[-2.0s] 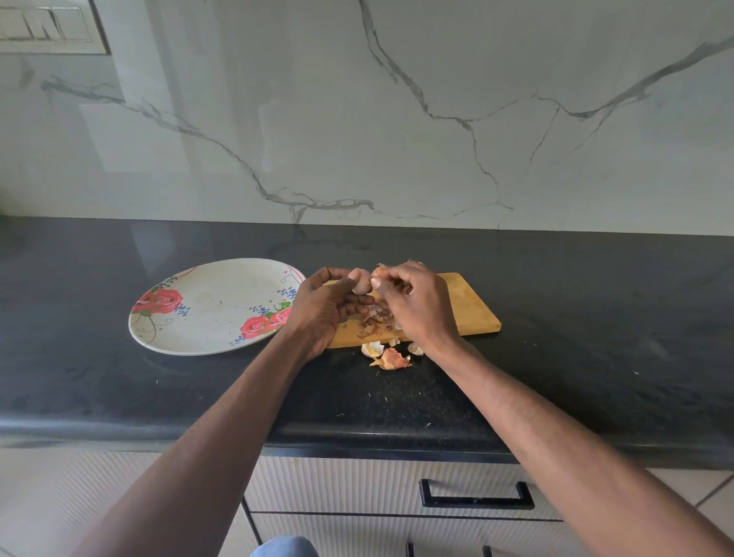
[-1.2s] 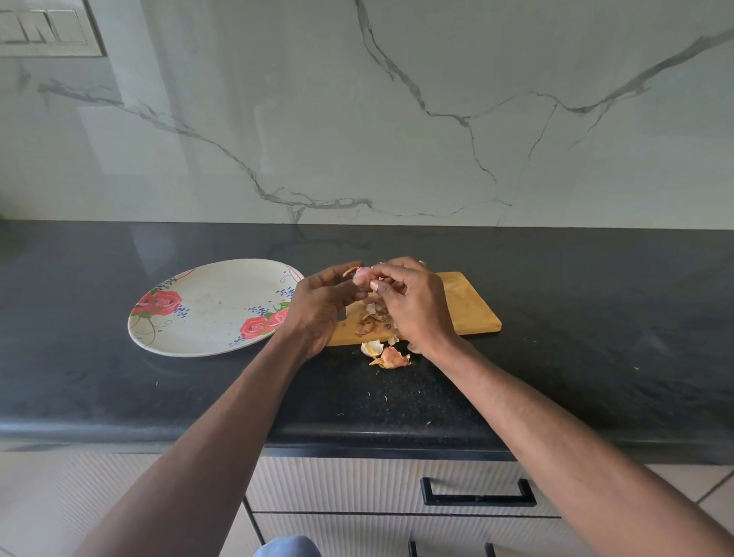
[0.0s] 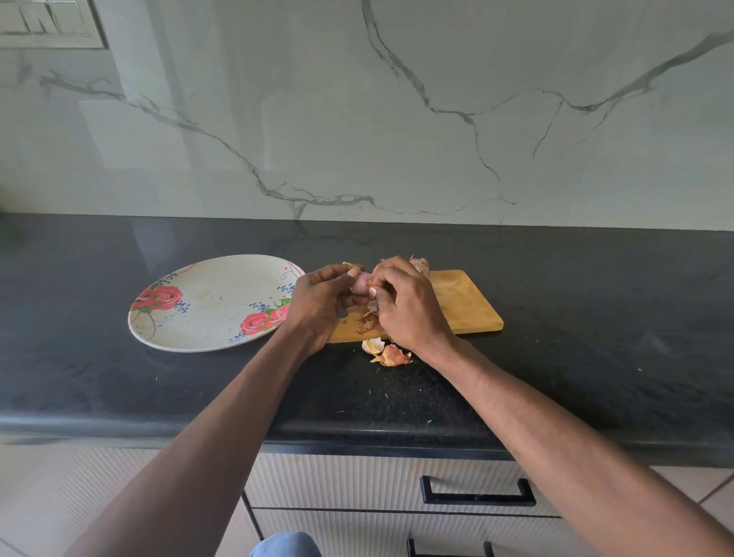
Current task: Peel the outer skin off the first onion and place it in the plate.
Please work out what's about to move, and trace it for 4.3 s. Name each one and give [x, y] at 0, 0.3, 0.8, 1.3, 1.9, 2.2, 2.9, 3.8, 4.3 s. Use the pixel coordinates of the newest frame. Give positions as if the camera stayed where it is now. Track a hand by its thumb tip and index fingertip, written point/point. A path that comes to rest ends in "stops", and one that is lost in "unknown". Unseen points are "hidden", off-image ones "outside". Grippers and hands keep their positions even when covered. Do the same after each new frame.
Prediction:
small pale purple onion: [361, 284] [361, 281] [358, 276] [353, 272] [317, 270] [361, 264] [378, 265] [379, 263] [350, 254]
left hand: [357, 274]/[366, 275] [356, 273]/[363, 272] [350, 268]/[352, 270] [347, 273]/[348, 267] [299, 274]/[298, 268] [337, 267]/[345, 275] [360, 258]/[362, 278] [366, 264]/[370, 254] [343, 261]/[348, 250]
right hand: [377, 289]/[377, 292] [373, 289]/[370, 273] [388, 277]/[383, 269] [396, 271]/[390, 267] [309, 279]/[317, 251] [350, 277]/[353, 252] [370, 274]/[367, 264] [371, 280]/[386, 256] [401, 264]/[393, 258]

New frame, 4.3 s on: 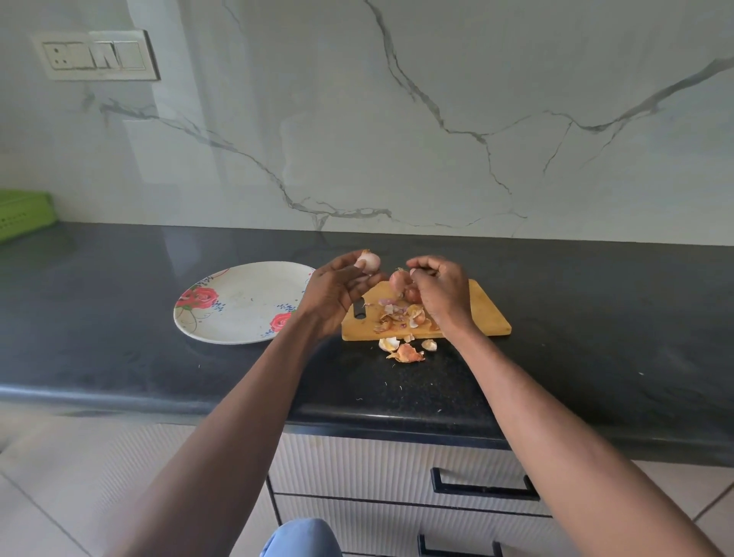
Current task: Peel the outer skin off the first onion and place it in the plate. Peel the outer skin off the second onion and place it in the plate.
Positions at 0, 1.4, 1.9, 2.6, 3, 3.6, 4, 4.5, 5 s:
small pale purple onion: [369, 262] [212, 306] stops
reddish-brown onion with pointed tip: [399, 280] [399, 280] [399, 280] [402, 279] [400, 278] [405, 253] [406, 254] [408, 255] [406, 270]
left hand: [363, 268]/[367, 258] [212, 320]/[198, 290] [243, 280]/[246, 270] [414, 259]/[399, 268] [410, 278]/[404, 281] [407, 258]/[412, 248] [395, 255]/[403, 251] [400, 254]/[407, 251] [389, 266]/[393, 270]
right hand: [415, 272]/[408, 266] [272, 300]/[266, 298] [299, 285]/[287, 273] [442, 251]/[429, 245] [432, 258]/[420, 257] [415, 251]/[407, 243] [414, 259]/[415, 249] [413, 256]/[413, 246] [413, 276]/[411, 267]

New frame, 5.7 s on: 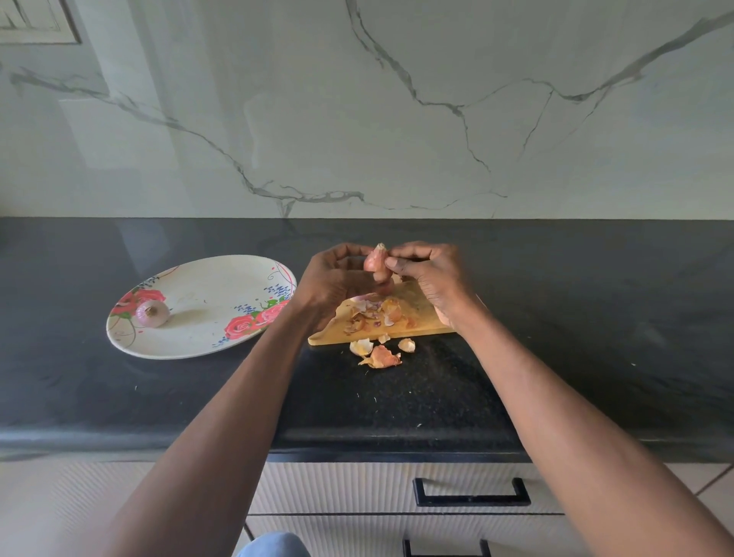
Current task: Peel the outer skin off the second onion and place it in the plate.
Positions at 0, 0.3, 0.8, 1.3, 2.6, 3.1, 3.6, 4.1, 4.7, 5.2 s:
reddish-brown onion with pointed tip: [377, 262] [378, 266] [379, 262] [379, 261] [375, 261] [377, 261] [366, 253] [362, 248] [375, 263] [367, 257]
left hand: [384, 281]/[378, 264] [388, 282]/[378, 269] [374, 269]/[378, 265] [382, 275]/[377, 266] [385, 287]/[371, 256] [371, 262]/[376, 257] [367, 253]/[375, 249] [354, 252]/[366, 241] [372, 267]/[380, 259] [359, 258]/[368, 254]
right hand: [387, 267]/[387, 256] [388, 260]/[385, 262] [392, 252]/[389, 258] [388, 252]/[389, 253] [390, 258]/[388, 258] [394, 255]/[392, 257] [395, 256]/[393, 255] [388, 270]/[384, 269] [384, 259]/[381, 253] [382, 259]/[382, 265]

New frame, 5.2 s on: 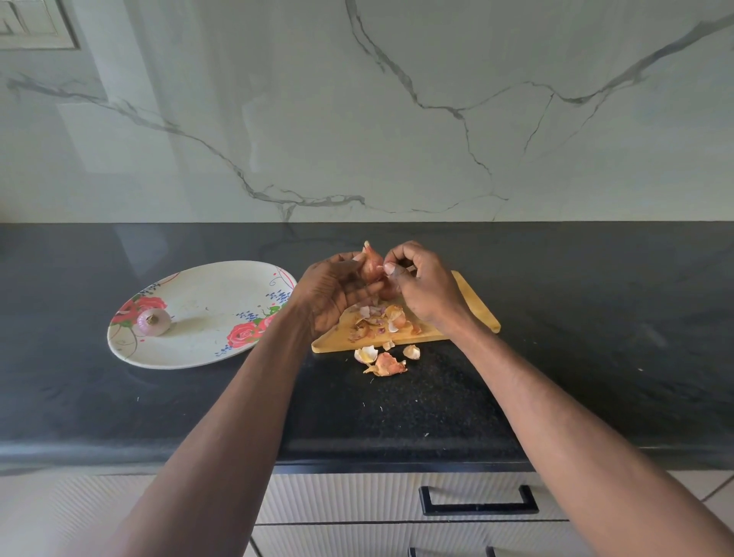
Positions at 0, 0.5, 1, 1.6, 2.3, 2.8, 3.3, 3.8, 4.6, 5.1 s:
reddish-brown onion with pointed tip: [370, 263] [374, 256] [376, 266] [378, 269] [373, 262] [379, 266] [379, 268] [383, 261] [389, 266] [385, 260]
right hand: [386, 264]/[386, 271] [384, 266]/[383, 243] [387, 265]/[386, 263] [388, 267]/[389, 260] [383, 275]/[382, 257] [380, 268]/[382, 252] [372, 279]/[376, 257] [386, 276]/[382, 249] [375, 277]/[375, 259] [380, 272]/[384, 251]

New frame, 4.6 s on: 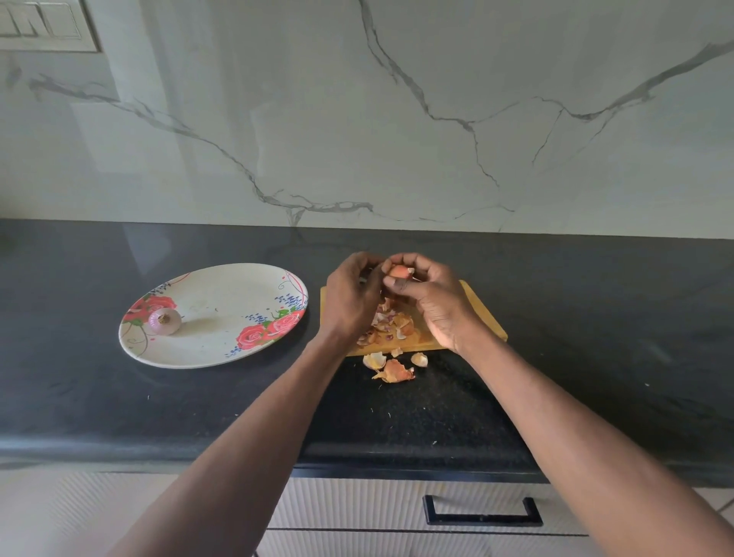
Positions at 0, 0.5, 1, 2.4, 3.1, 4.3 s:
reddish-brown onion with pointed tip: [399, 273] [395, 267] [399, 260] [390, 271] [382, 266] [381, 265]
left hand: [384, 264]/[387, 268] [365, 260]/[370, 269] [363, 273]/[371, 267] [380, 269]/[388, 262] [379, 270]/[386, 257] [381, 269]/[382, 257]
right hand: [385, 284]/[385, 266] [390, 279]/[394, 258] [404, 265]/[400, 252] [414, 266]/[410, 263] [395, 269]/[395, 267] [386, 272]/[390, 266]

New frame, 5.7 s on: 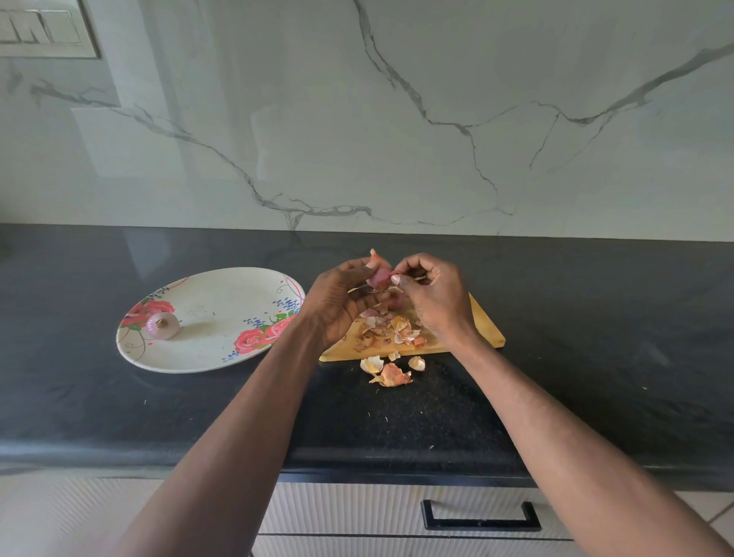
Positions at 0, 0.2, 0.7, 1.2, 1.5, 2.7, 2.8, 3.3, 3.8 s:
reddish-brown onion with pointed tip: [380, 273] [381, 274] [369, 268] [381, 276] [381, 277] [382, 278] [381, 278] [346, 270] [348, 275]
left hand: [374, 271]/[383, 267] [374, 270]/[382, 267] [362, 264]/[364, 263] [380, 265]/[368, 272] [378, 268]/[367, 275] [373, 265]/[388, 278] [371, 265]/[386, 277] [331, 259]/[348, 279] [334, 262]/[347, 281]
right hand: [395, 277]/[394, 274] [397, 274]/[394, 270] [397, 279]/[395, 292] [390, 280]/[393, 279] [393, 278]/[388, 270] [400, 271]/[395, 273] [400, 272]/[395, 275] [424, 306]/[404, 312] [408, 305]/[377, 305]

